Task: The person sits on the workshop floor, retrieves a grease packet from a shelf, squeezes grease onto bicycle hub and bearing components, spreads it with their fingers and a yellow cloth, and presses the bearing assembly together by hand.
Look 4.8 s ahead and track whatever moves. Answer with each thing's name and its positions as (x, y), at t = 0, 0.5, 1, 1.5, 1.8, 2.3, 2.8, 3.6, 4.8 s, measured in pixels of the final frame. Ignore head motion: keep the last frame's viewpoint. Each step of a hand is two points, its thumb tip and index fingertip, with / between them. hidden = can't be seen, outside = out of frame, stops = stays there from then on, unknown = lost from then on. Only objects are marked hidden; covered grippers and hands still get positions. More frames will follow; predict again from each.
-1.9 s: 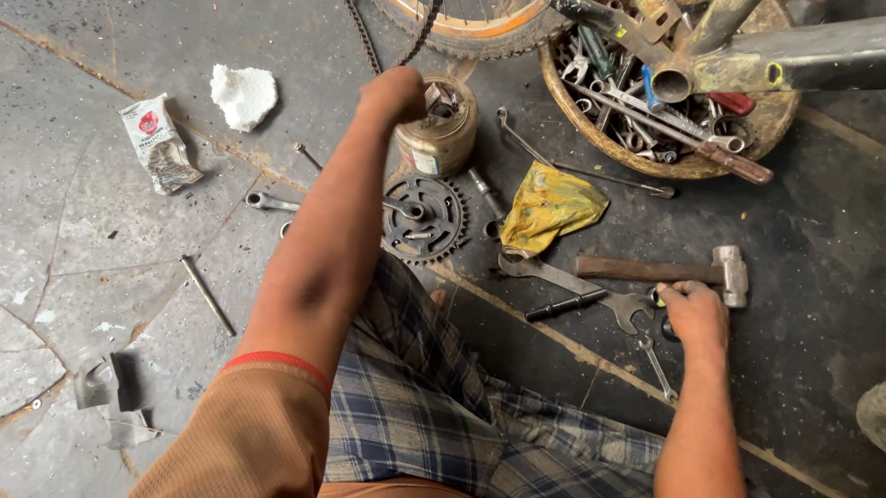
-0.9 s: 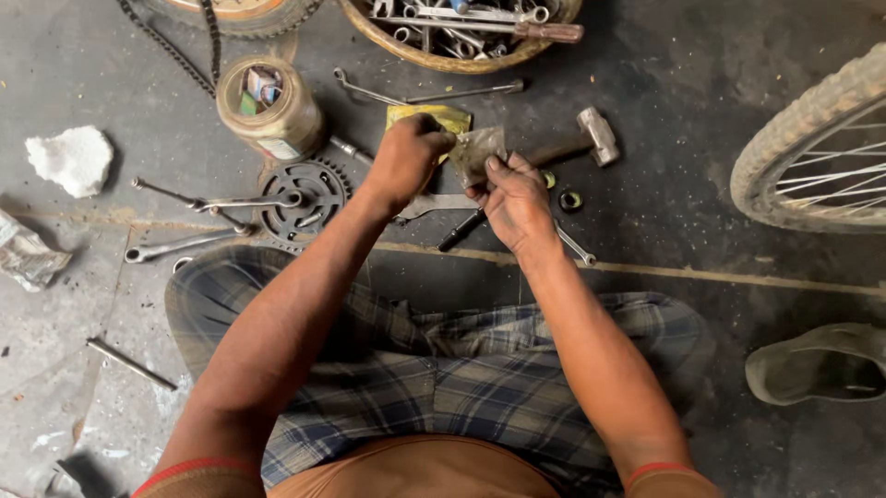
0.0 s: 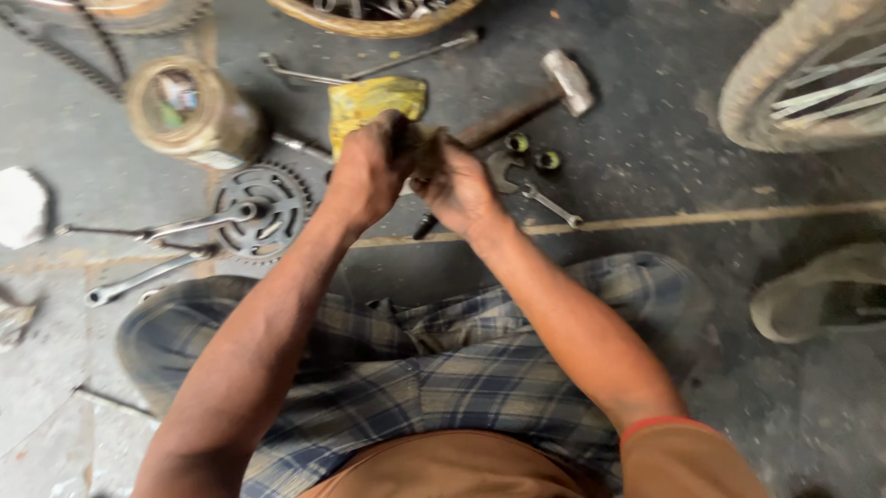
small clear plastic packet: (429, 149) (435, 135) (438, 135) (436, 132) (437, 128) (435, 131) (434, 130) (376, 187) (402, 208)
greased black bearing cup: (516, 144) (516, 144) (516, 144) (516, 144) (516, 144) (516, 144) (516, 144) (516, 144) (424, 141)
left hand: (420, 147)/(408, 135) (425, 146)/(409, 135) (422, 135)/(407, 131) (427, 125)/(406, 128) (424, 121)/(402, 126) (427, 120)/(406, 127) (426, 121)/(404, 127) (397, 166)/(363, 165) (414, 117)/(424, 130)
right hand: (442, 125)/(428, 135) (438, 148)/(429, 133) (435, 158)/(426, 132) (439, 161)/(429, 130) (442, 148)/(432, 128) (439, 157)/(430, 127) (440, 156)/(433, 132) (571, 108)/(575, 110) (422, 157)/(443, 127)

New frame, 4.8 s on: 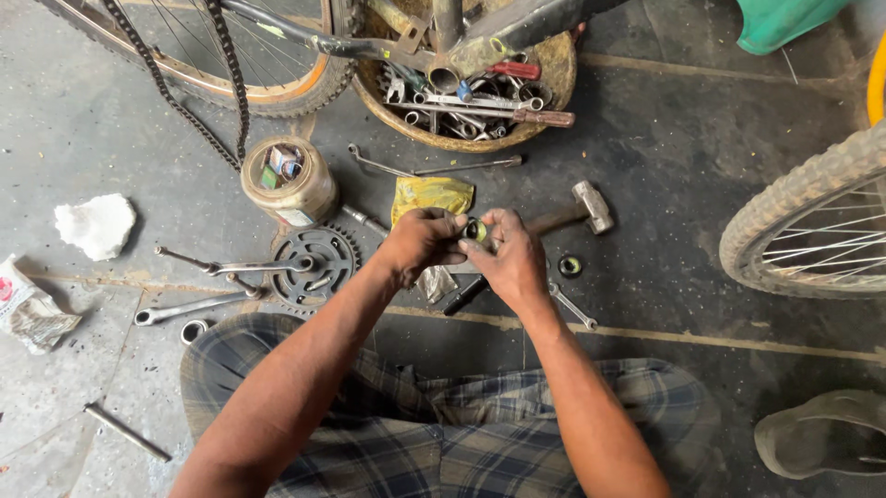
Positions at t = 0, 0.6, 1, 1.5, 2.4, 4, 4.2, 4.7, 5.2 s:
greased black bearing cup: (475, 231) (473, 212) (491, 224) (510, 239) (490, 252) (475, 217) (476, 211) (481, 218) (525, 256)
few small steel bearing balls: hidden (615, 234) (562, 237) hidden hidden hidden hidden hidden hidden
left hand: (466, 212)/(469, 223) (454, 204)/(459, 210) (471, 222)/(471, 223) (497, 251)/(495, 236) (487, 250)/(482, 241) (455, 215)/(462, 218) (451, 211)/(461, 213) (462, 211)/(477, 212) (255, 104)/(251, 118)
right hand: (465, 245)/(487, 223) (633, 216)/(642, 189) (607, 211)/(581, 179) (569, 218)/(509, 185) (552, 214)/(481, 198) (479, 223)/(478, 207) (465, 232)/(478, 202) (471, 231)/(491, 203) (511, 260)/(526, 243)

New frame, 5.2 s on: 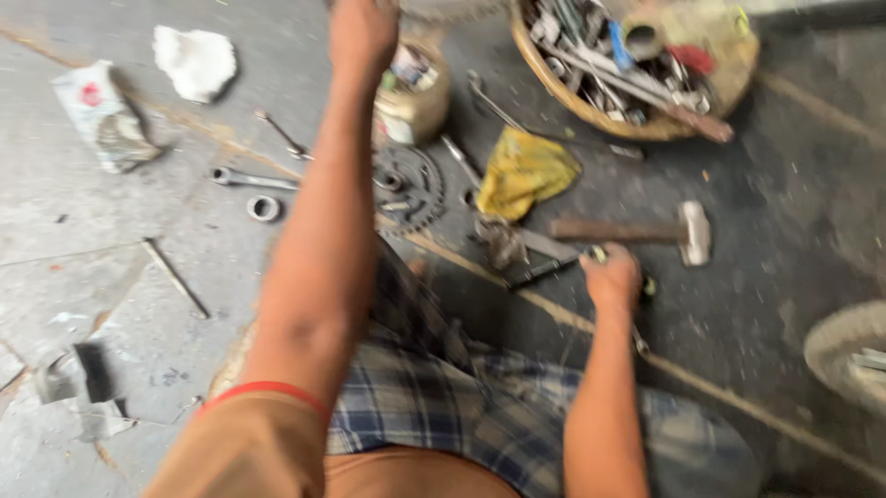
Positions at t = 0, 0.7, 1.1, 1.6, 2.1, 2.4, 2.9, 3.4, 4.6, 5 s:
grimy plastic jar: (410, 91) (455, 124) (456, 121) (457, 117) (457, 112) (453, 111) (455, 120) (449, 120) (456, 142) (456, 142)
handful of bearings, nuts and small metal parts: hidden (451, 134) (451, 134) hidden hidden hidden hidden hidden (512, 205) (539, 252)
left hand: outside/(390, 4) (447, 73)/(455, 72) (449, 78)/(459, 76) (454, 76)/(467, 75) (453, 78)/(465, 71) (449, 74)/(455, 67) (453, 74)/(461, 67) (446, 64)/(450, 62) (486, 156)/(536, 149) (527, 210)/(589, 197)
right hand: (578, 252)/(599, 241) (589, 240)/(600, 231) (473, 158)/(463, 142) (447, 125)/(448, 129) (429, 115)/(438, 119) (425, 120)/(423, 97) (444, 113)/(445, 111) (470, 132)/(471, 134) (572, 194)/(556, 195) (601, 260)/(602, 248)

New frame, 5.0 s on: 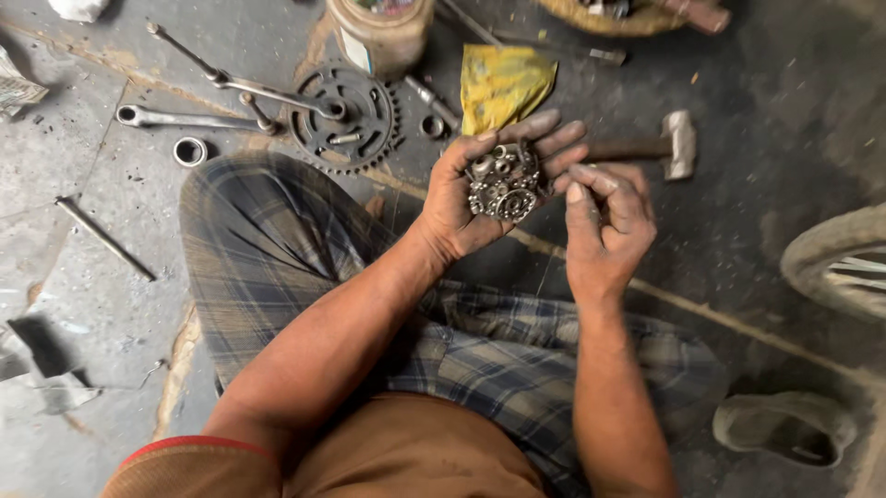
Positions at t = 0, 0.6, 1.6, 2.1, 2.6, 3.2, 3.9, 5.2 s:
handful of bearings, nuts and small metal parts: (504, 181) (521, 214) (527, 210) (506, 174) (509, 177) (517, 186) (503, 171) (512, 172)
left hand: (489, 132)/(560, 111) (524, 169)/(549, 179) (523, 161)/(574, 175) (484, 128)/(563, 101) (494, 136)/(559, 120) (495, 128)/(559, 133) (464, 121)/(521, 146) (492, 130)/(503, 137)
right hand: (575, 184)/(575, 170) (548, 203)/(553, 182) (578, 191)/(577, 183) (554, 215)/(554, 197) (541, 196)/(541, 193) (556, 174)/(564, 171) (529, 199)/(535, 184) (521, 190)/(534, 187)

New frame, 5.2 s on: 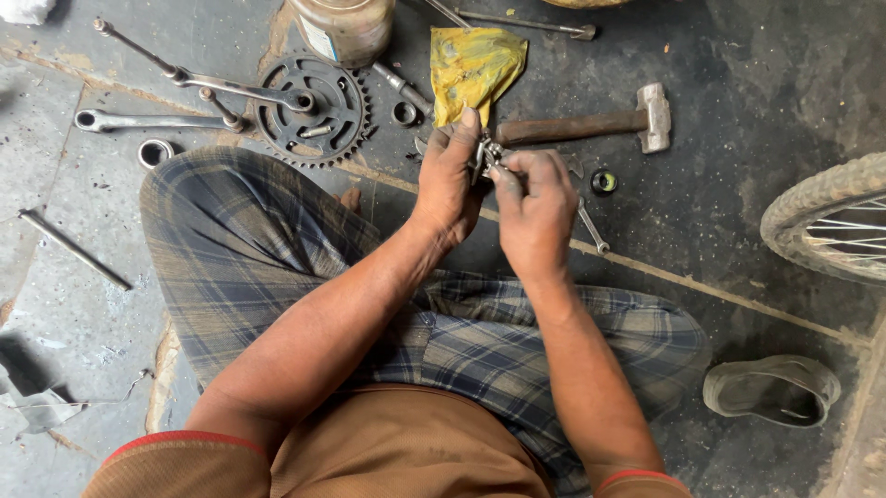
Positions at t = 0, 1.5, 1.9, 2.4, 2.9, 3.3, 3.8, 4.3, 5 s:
left hand: (464, 113)/(477, 121) (467, 113)/(484, 132) (469, 114)/(485, 133) (476, 117)/(481, 135) (491, 133)/(478, 138) (483, 129)/(477, 135) (478, 120)/(484, 128) (468, 113)/(488, 121) (442, 101)/(519, 106)
right hand: (498, 172)/(510, 169) (528, 162)/(524, 161) (506, 176)/(506, 161) (532, 170)/(531, 163) (504, 169)/(508, 164) (504, 166)/(508, 160) (505, 171)/(506, 163) (525, 158)/(518, 161) (522, 180)/(513, 170)

